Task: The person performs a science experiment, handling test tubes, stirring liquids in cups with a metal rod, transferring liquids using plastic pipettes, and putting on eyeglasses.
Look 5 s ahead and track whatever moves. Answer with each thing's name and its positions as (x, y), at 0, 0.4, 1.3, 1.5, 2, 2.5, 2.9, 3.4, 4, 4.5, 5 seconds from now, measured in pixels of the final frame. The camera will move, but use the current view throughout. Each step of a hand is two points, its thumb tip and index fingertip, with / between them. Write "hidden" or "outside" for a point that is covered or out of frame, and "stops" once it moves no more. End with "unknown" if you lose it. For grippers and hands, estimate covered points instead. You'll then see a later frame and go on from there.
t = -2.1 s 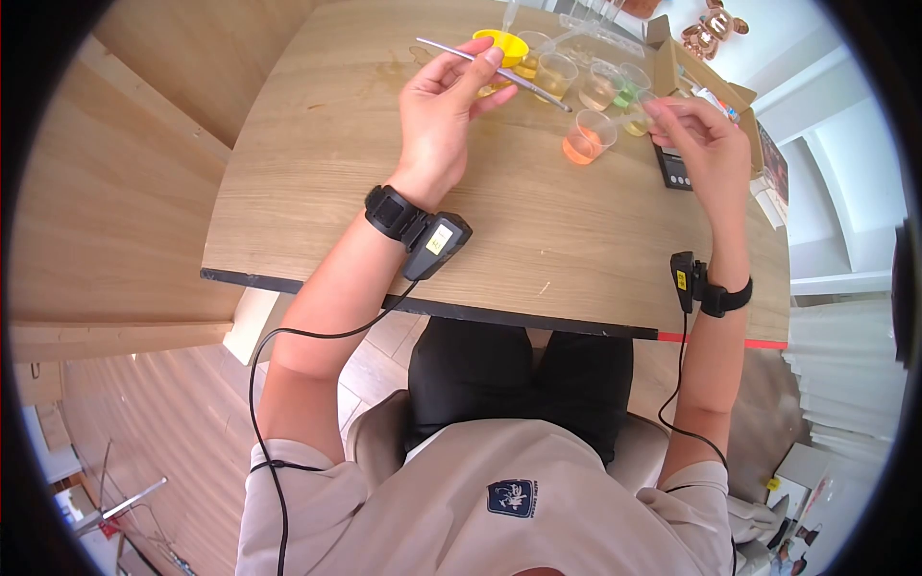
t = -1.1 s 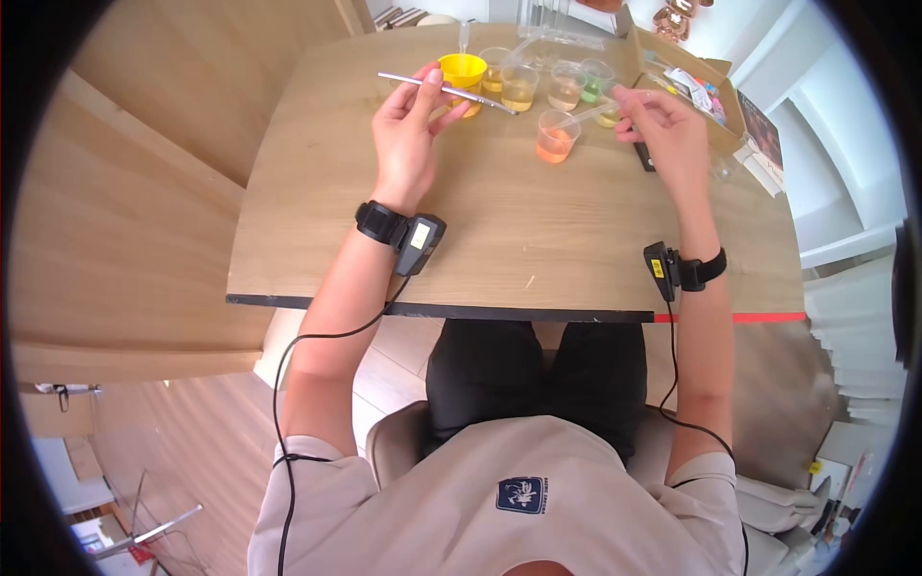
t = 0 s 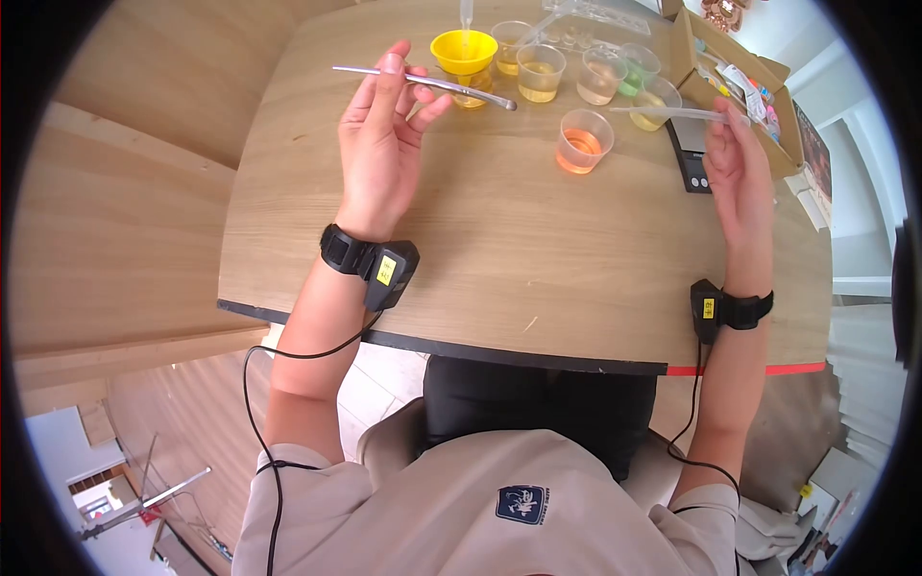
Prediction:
thin silver metal rod: (425, 81) (430, 81) (394, 82) (409, 117) (397, 89) (382, 93) (390, 96) (390, 95) (382, 99) stops
clear plastic pipette: (677, 112) (678, 112) (708, 69) (694, 75) (686, 94) (688, 100) (696, 100) (710, 129) (721, 153) (714, 166) (723, 145)
left hand: (388, 67)/(407, 47) (370, 64)/(411, 50) (331, 75)/(355, 41) (375, 104)/(391, 89) (356, 81)/(375, 84) (333, 85)/(358, 84) (353, 94)/(376, 80) (367, 94)/(382, 79) (359, 95)/(375, 75) stops

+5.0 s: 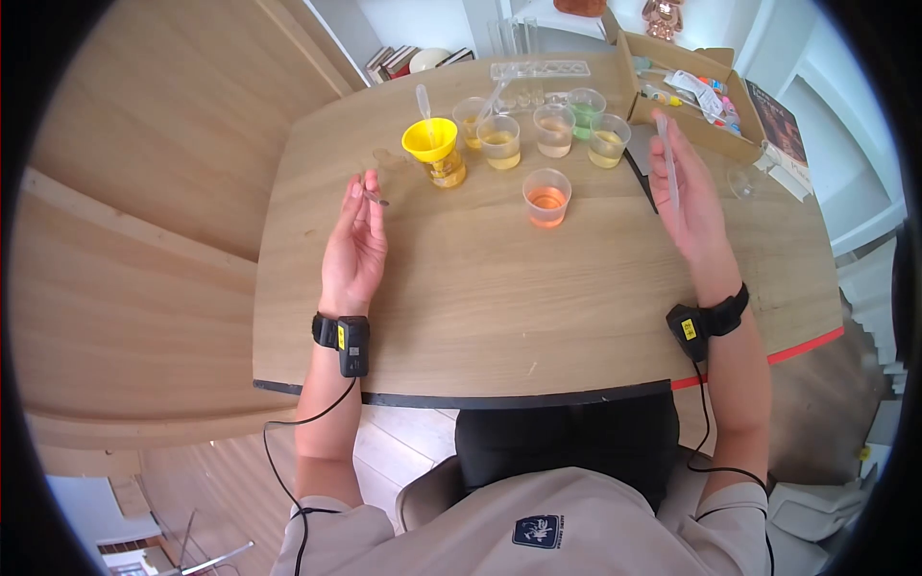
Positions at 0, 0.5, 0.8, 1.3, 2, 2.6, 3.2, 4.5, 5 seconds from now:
thin silver metal rod: (369, 197) (372, 196) (386, 191) (416, 194) (431, 193) (466, 177) (462, 183) stops
clear plastic pipette: (670, 161) (653, 159) (608, 141) (567, 165) (574, 171) (611, 148) (607, 162) (606, 173) (605, 169)
left hand: (351, 194)/(359, 175) (351, 196)/(358, 176) (356, 193)/(364, 185) (377, 193)/(394, 189) (390, 189)/(408, 191) (425, 169)/(427, 181) (420, 178)/(420, 193) (422, 180)/(431, 187) (415, 179)/(432, 184)
right hand: (676, 130)/(652, 117) (672, 130)/(652, 123) (666, 131)/(647, 131) (635, 158)/(641, 160) (633, 158)/(638, 159) (660, 131)/(646, 127) (632, 161)/(633, 154) (626, 171)/(623, 176) (626, 174)/(622, 168)

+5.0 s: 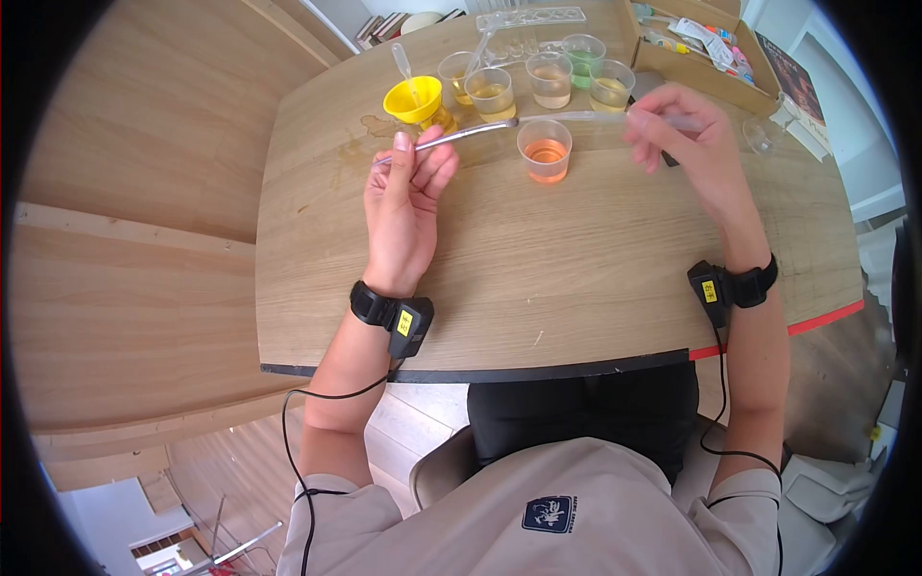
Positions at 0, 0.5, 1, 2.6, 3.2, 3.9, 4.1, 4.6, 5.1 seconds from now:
left hand: (396, 142)/(417, 146) (396, 141)/(423, 133) (398, 142)/(426, 133) (403, 141)/(425, 139) (409, 142)/(426, 140) (408, 143)/(420, 138) (412, 144)/(420, 139) (414, 145)/(425, 137) (420, 146)/(419, 142)

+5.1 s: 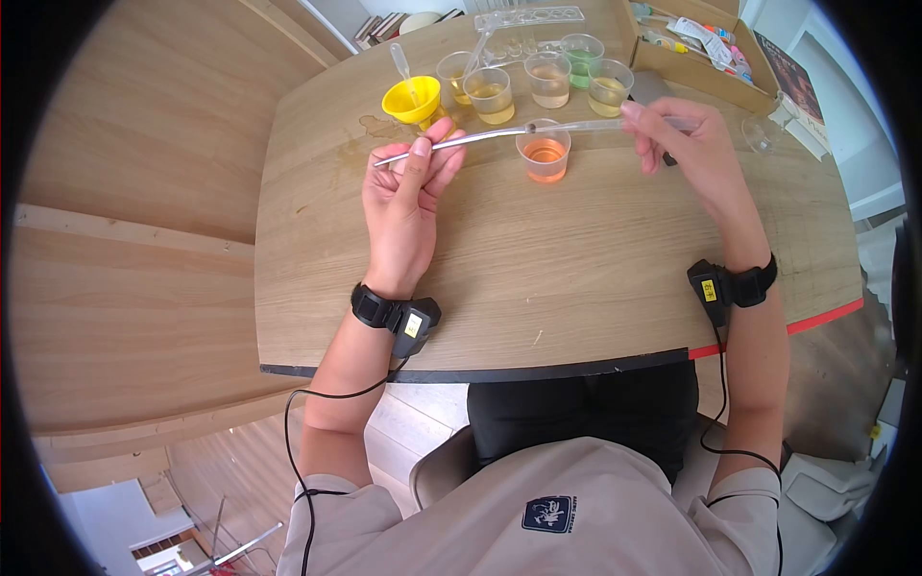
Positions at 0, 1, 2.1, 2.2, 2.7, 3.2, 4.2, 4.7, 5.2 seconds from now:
left hand: (419, 146)/(419, 141) (402, 142)/(407, 137) (397, 140)/(417, 122) (396, 140)/(418, 122) (395, 141)/(418, 125) (395, 140)/(422, 127) stops
right hand: (627, 113)/(629, 139) (638, 107)/(638, 125) (629, 119)/(624, 112) stops

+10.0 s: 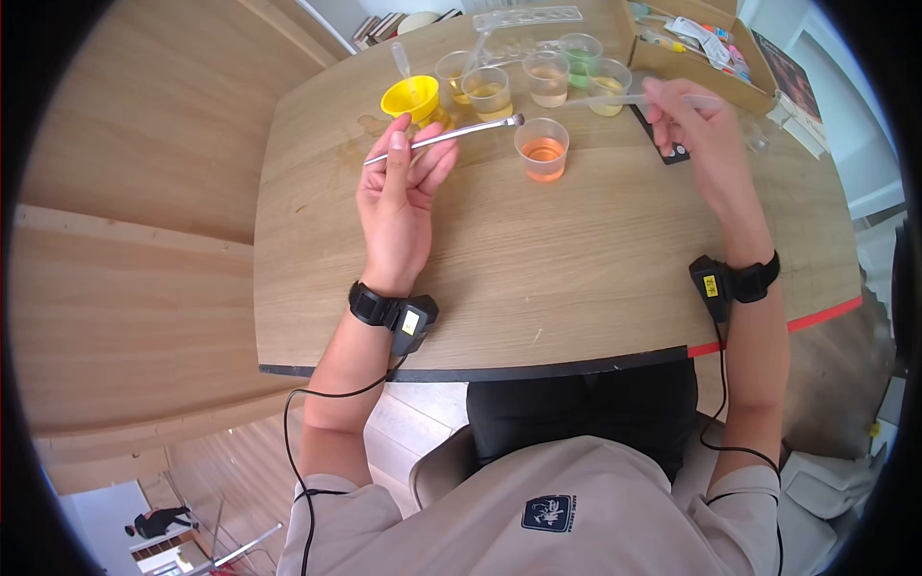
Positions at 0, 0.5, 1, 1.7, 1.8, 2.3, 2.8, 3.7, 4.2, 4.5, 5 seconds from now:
thin silver metal rod: (442, 137) (348, 118) (327, 140) (341, 163) (343, 165) (351, 163) (350, 163) (335, 182) (370, 179) stops
clear plastic pipette: (634, 99) (603, 103) (446, 156) (440, 170) (448, 167) (444, 172) (441, 174) (431, 163) (419, 151) (430, 153) (416, 159)
left hand: (394, 137)/(410, 116) (281, 141)/(316, 125) (280, 163)/(309, 138) (285, 166)/(320, 147) (288, 166)/(322, 147) (297, 165)/(330, 145) (297, 165)/(329, 144) (293, 169)/(323, 138) (330, 151)/(360, 132) stops
right hand: (648, 92)/(645, 115) (660, 99)/(637, 97) (432, 147)/(442, 136) (439, 181)/(443, 143) (442, 178)/(449, 144) (448, 181)/(444, 155) (444, 173)/(420, 139) (437, 170)/(405, 120) (422, 155)/(415, 106) (431, 154)/(413, 109) (424, 156)/(401, 104)

